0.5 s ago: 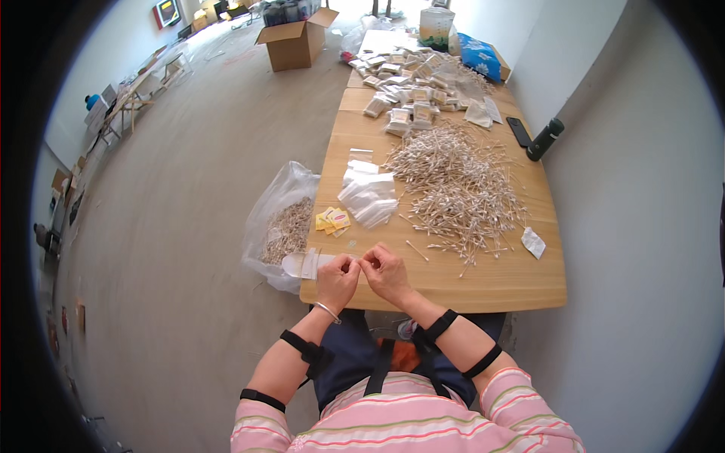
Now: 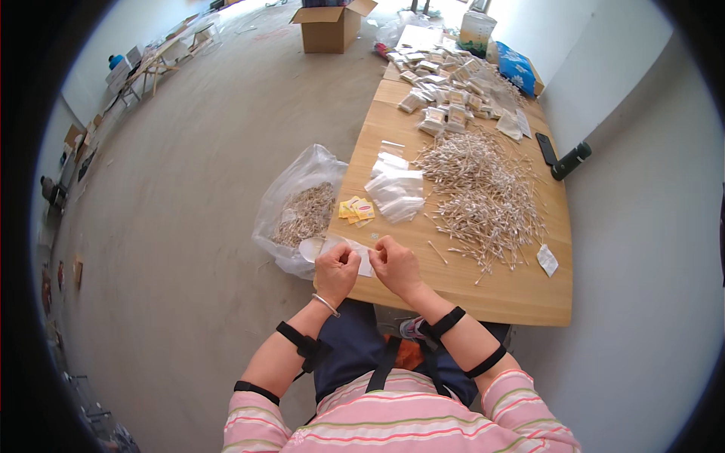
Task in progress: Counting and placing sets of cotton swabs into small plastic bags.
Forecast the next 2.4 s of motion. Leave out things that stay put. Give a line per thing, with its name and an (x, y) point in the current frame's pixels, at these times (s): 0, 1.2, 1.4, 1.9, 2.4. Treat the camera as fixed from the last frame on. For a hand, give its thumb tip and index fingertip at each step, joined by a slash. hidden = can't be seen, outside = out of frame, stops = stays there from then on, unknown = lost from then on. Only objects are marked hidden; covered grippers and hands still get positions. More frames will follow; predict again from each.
left hand: (354, 251)/(350, 260) (286, 246)/(290, 247) (293, 245)/(296, 247) (312, 252)/(313, 254) (330, 263)/(329, 271)
right hand: (372, 251)/(379, 249) (310, 244)/(309, 242) (311, 243)/(309, 241) (320, 238)/(322, 233) (328, 239)/(329, 236)

